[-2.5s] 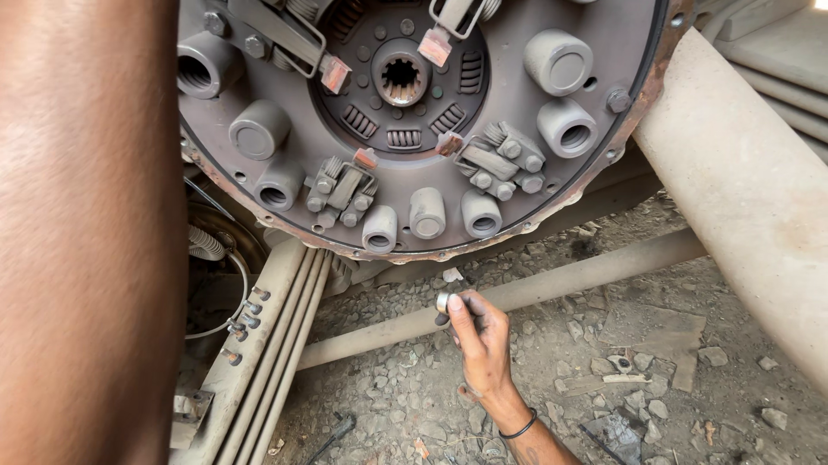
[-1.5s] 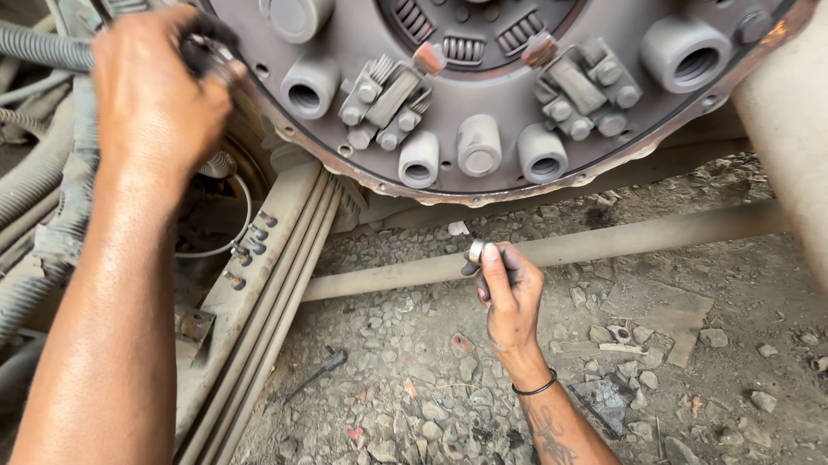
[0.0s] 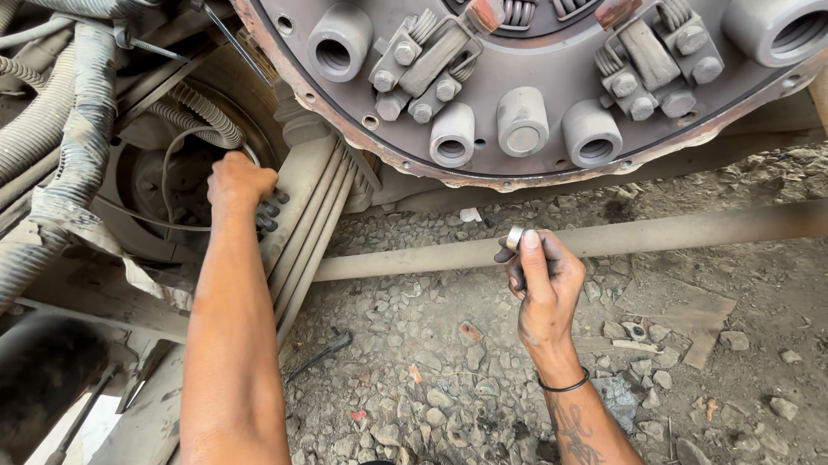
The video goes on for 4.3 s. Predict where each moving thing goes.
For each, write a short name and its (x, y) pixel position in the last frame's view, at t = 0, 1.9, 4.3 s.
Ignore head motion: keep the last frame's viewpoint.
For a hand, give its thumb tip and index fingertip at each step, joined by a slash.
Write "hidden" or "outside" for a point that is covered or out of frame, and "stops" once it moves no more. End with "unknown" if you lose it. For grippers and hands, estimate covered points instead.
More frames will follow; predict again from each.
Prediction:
silver offset ring wrench: (514, 243) (595, 302) (623, 299)
left hand: (263, 179)/(247, 170) (602, 323)/(583, 341) (630, 326)/(612, 333)

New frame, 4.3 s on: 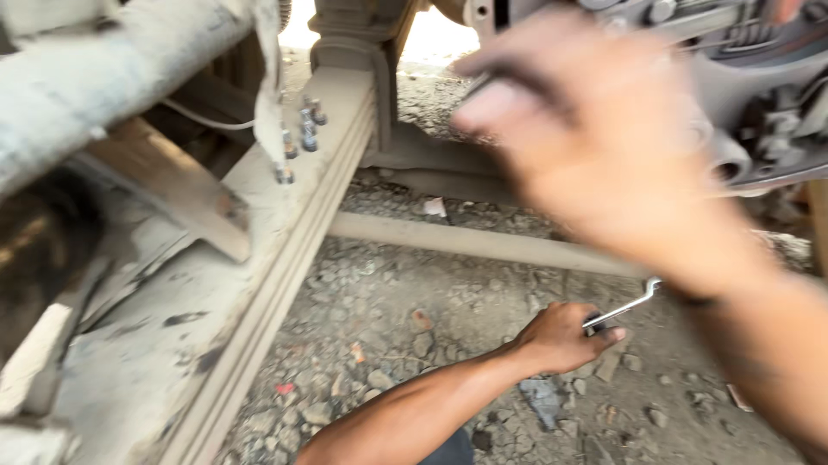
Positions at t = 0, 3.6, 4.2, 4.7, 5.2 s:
silver offset ring wrench: (613, 314) (589, 320) (589, 323) (598, 319) (626, 291)
left hand: (617, 338)/(593, 341) (596, 344)/(570, 340) (597, 345)/(576, 340) (607, 345)/(582, 347) (617, 333)/(604, 330)
right hand: (484, 104)/(491, 65) outside outside outside (299, 160)/(295, 138)

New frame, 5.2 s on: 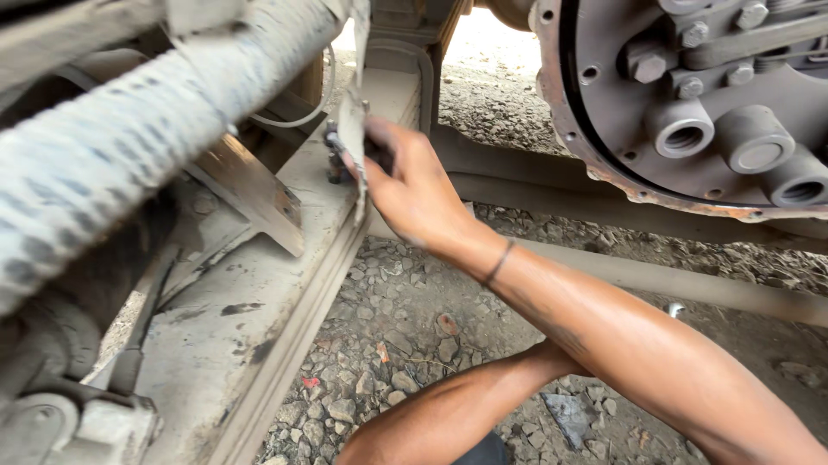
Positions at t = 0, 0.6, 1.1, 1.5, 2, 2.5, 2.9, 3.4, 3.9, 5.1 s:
silver offset ring wrench: (674, 310) (665, 300) (604, 329) (620, 334) (612, 333) (615, 335) (606, 336) (616, 338) (620, 335) (645, 317)
steel hex bolt: hidden hidden hidden hidden hidden outside outside outside outside (373, 120)
steel hex bolt: (339, 145) hidden hidden hidden hidden hidden hidden (321, 158) stops
left hand: (663, 354)/(647, 349) (658, 352)/(652, 338) (637, 351)/(637, 330) (629, 357)/(607, 355) (621, 357)/(593, 355) (621, 357)/(593, 354) (612, 360)/(591, 358) (624, 360)/(599, 357) (624, 361)/(599, 359) (615, 332)/(614, 332)
right hand: (353, 158)/(350, 136) (315, 150)/(328, 127) (476, 153)/(493, 108) outside outside outside outside outside outside (378, 130)/(384, 119)

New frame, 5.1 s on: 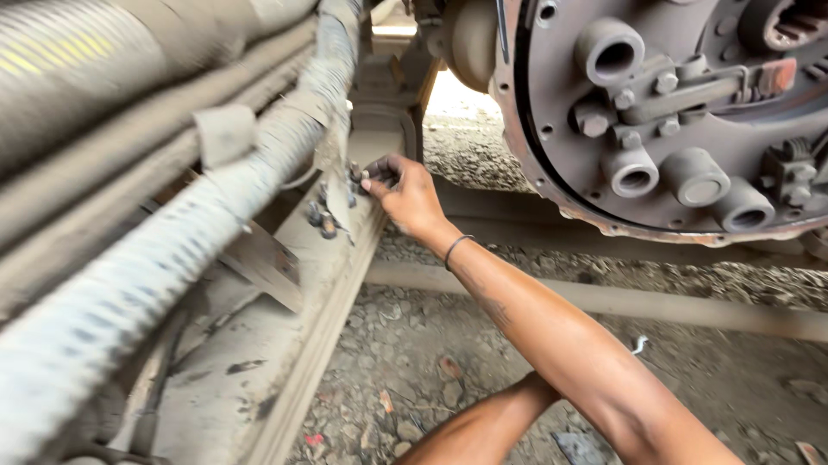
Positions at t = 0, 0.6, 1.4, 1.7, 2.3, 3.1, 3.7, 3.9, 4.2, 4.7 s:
silver offset ring wrench: (639, 345) (645, 334) outside outside outside outside outside outside outside outside
left hand: (613, 362)/(612, 362) (624, 352)/(612, 362) outside/(803, 250) (804, 256)/(780, 239) (743, 181)/(731, 163) (688, 171)/(669, 143) (658, 169)/(630, 144) (646, 162)/(616, 137) (719, 69)/(697, 22) outside
right hand: (366, 185)/(371, 175) (730, 274)/(736, 268) outside unknown

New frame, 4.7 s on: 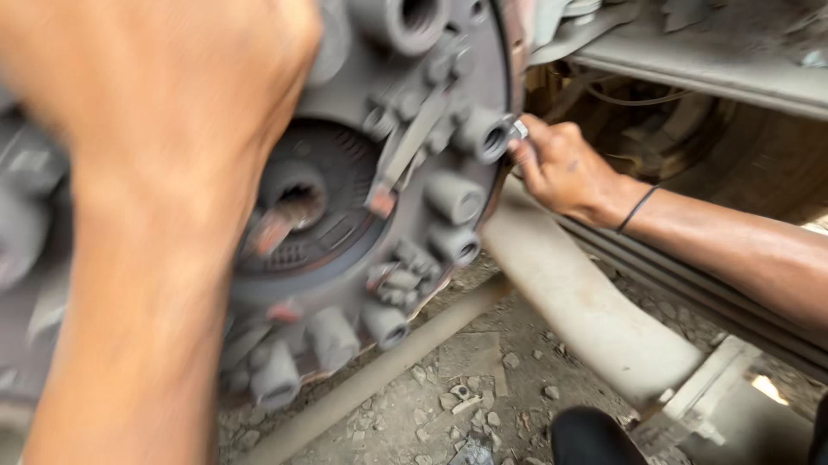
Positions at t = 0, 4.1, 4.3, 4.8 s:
silver offset ring wrench: (520, 132) (557, 146) (535, 142) (546, 153)
right hand: (512, 139)/(513, 136) (512, 156)/(526, 149) (525, 150)/(547, 132) (512, 162)/(526, 154)

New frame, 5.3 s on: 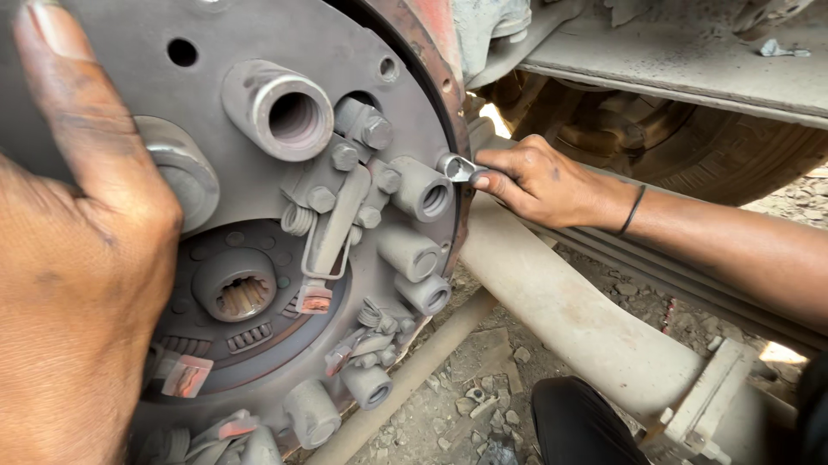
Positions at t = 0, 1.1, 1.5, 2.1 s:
silver offset ring wrench: (492, 174) (497, 177) (502, 164) (515, 163)
left hand: (63, 167)/(72, 233) (68, 161)/(40, 181) unknown
right hand: (478, 180)/(495, 183) (480, 182)/(496, 181) (493, 169)/(515, 159) (490, 170)/(507, 173)

